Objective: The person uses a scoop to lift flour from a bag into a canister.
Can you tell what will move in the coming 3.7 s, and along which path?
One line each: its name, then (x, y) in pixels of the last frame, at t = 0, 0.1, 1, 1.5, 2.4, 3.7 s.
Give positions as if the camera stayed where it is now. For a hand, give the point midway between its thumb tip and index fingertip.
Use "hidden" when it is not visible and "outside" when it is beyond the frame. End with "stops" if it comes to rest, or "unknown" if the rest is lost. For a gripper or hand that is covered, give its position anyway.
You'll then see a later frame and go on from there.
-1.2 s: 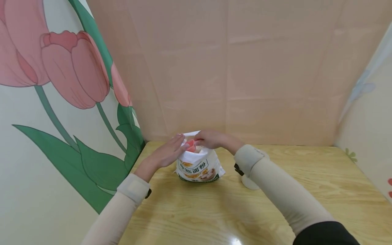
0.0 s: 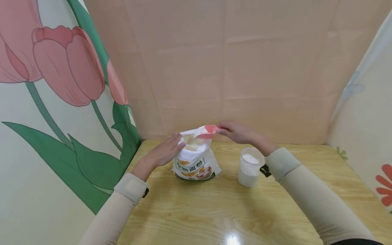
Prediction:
pink plastic scoop: (209, 131) (212, 132) (246, 136) (262, 144) (261, 149) (211, 134)
right hand: (225, 133) (228, 135) (264, 139) (278, 146) (279, 149) (228, 136)

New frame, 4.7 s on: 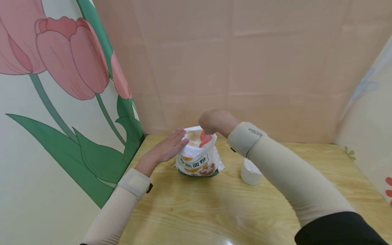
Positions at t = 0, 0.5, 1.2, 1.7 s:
pink plastic scoop: (205, 138) (200, 144) (196, 143) (192, 141)
right hand: (217, 132) (210, 141) (205, 143) (203, 141)

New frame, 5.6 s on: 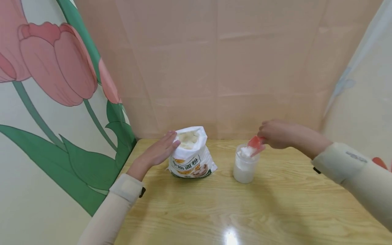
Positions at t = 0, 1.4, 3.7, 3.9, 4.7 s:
pink plastic scoop: (255, 145) (263, 143) hidden hidden (274, 169)
right hand: (271, 143) (282, 147) unknown

